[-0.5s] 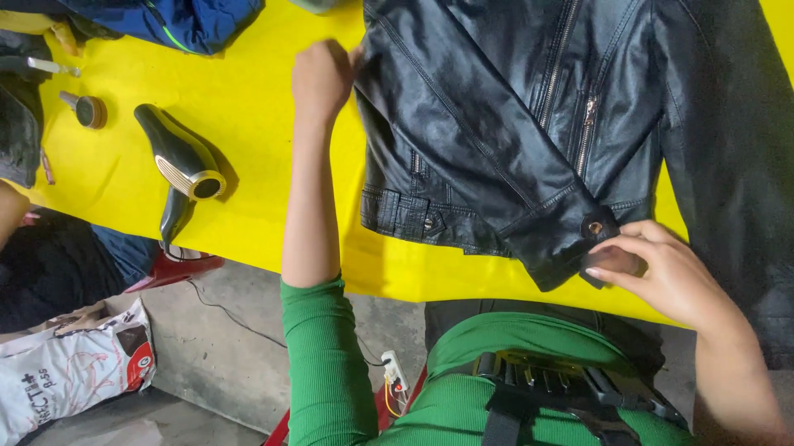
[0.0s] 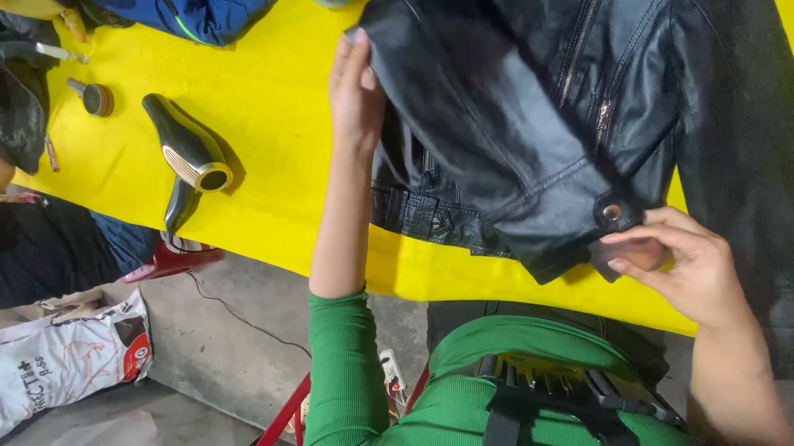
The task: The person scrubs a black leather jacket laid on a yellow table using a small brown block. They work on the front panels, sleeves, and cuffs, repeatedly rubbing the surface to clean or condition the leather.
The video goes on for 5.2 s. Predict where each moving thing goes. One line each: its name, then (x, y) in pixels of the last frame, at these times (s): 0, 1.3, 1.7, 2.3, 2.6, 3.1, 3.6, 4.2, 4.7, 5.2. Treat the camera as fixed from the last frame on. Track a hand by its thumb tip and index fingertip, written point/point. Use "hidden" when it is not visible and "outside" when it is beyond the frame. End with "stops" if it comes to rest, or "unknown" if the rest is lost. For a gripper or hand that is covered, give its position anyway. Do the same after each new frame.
black leather jacket: (573, 105) (573, 105) (574, 106) (575, 95) (574, 94) (571, 93) (570, 89) (573, 94) stops
small brown block: (630, 255) (583, 238) (571, 214) (588, 227) (549, 255) (545, 253) (527, 267) (524, 272) (534, 248) (535, 246)
left hand: (369, 42)/(375, 34) (452, 12)/outside outside (523, 146)/(537, 97) (529, 200)/(546, 155) (484, 104)/(499, 57) (510, 207)/(526, 159) (460, 114)/(461, 48) unknown
right hand: (612, 267)/(614, 238) (568, 249)/(562, 229) (557, 217)/(551, 202) (568, 231)/(570, 214) (548, 275)/(531, 248) (540, 267)/(536, 253) (516, 280)/(515, 266) (519, 283)/(517, 269) (526, 260)/(526, 244) (526, 259)/(522, 210)

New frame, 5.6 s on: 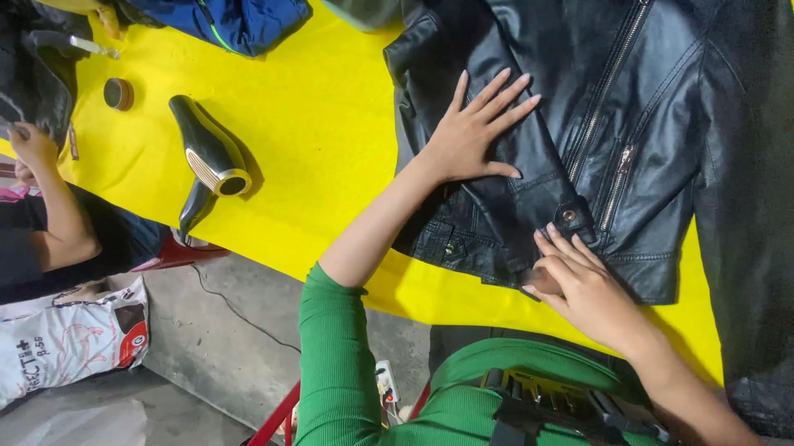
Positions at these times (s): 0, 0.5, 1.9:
small brown block: (543, 281) (510, 301) (511, 304)
left hand: (526, 175)/(537, 99) (529, 162)/(541, 97) outside
right hand: (530, 295)/(531, 262) (499, 311)/(496, 266) (497, 318)/(490, 263)

